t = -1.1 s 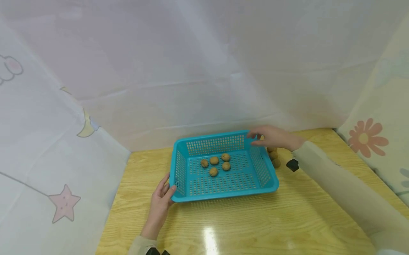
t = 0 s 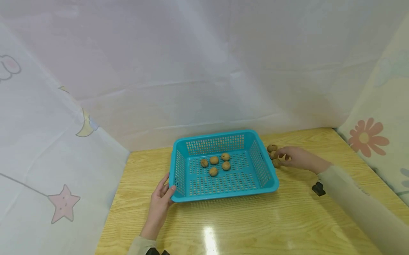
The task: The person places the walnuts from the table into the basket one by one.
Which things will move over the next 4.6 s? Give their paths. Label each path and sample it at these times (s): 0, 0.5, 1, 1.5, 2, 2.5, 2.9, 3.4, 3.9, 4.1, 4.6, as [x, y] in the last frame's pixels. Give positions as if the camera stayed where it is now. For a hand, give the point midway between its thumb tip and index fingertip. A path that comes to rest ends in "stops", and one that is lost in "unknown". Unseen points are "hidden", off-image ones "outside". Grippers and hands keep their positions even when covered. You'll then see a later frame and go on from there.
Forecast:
brown walnut: [276, 163] [277, 163] [278, 164] [279, 158] [279, 150] [263, 141] [243, 141] [218, 148] [204, 164] [201, 167] [200, 173]
right hand: [281, 161] [281, 163] [281, 165] [282, 160] [282, 152] [266, 142] [246, 142] [221, 152] [207, 166] [204, 170] [202, 176]

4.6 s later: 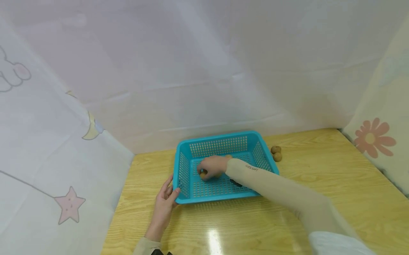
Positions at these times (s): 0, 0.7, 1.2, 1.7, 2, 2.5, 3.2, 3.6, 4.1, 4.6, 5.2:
brown walnut: [277, 157] [277, 157] [277, 157] [277, 157] [277, 157] [277, 157] [277, 157] [278, 158] [279, 155] [277, 149] [263, 143]
right hand: [206, 177] [211, 171] [221, 161] [241, 152] [256, 147] [275, 145] [280, 155] [281, 158] [282, 156] [282, 151] [268, 145]

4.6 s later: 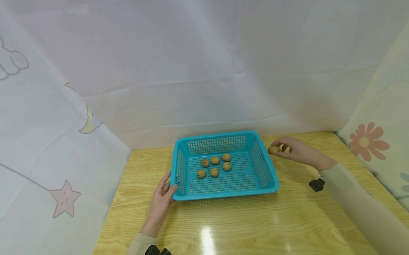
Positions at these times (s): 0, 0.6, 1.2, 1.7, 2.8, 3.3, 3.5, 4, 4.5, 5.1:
brown walnut: [275, 149] [261, 143] [233, 142] [218, 153] [209, 180] stops
right hand: [279, 152] [266, 145] [237, 145] [221, 156] [211, 181] [216, 170] [219, 166] [232, 155] [253, 149] [276, 144]

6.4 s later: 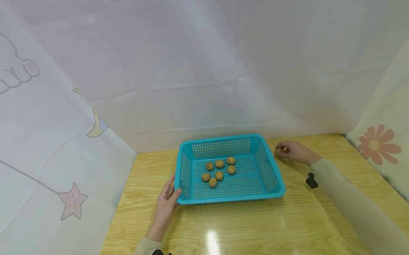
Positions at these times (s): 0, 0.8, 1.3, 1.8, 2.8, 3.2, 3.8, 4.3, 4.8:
brown walnut: [279, 152] [268, 139] [244, 145] [241, 155] [242, 162] stops
right hand: [282, 152] [272, 140] [247, 147] [243, 156] [245, 150] [258, 143] [279, 141] [274, 155] [270, 159]

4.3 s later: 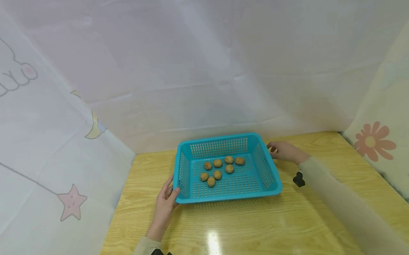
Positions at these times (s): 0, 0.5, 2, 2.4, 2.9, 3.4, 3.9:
brown walnut: hidden [271, 152] [254, 147] [234, 161] [234, 174] stops
right hand: [271, 153] [268, 158] [255, 149] [236, 162] [237, 175] [235, 174] [247, 159]

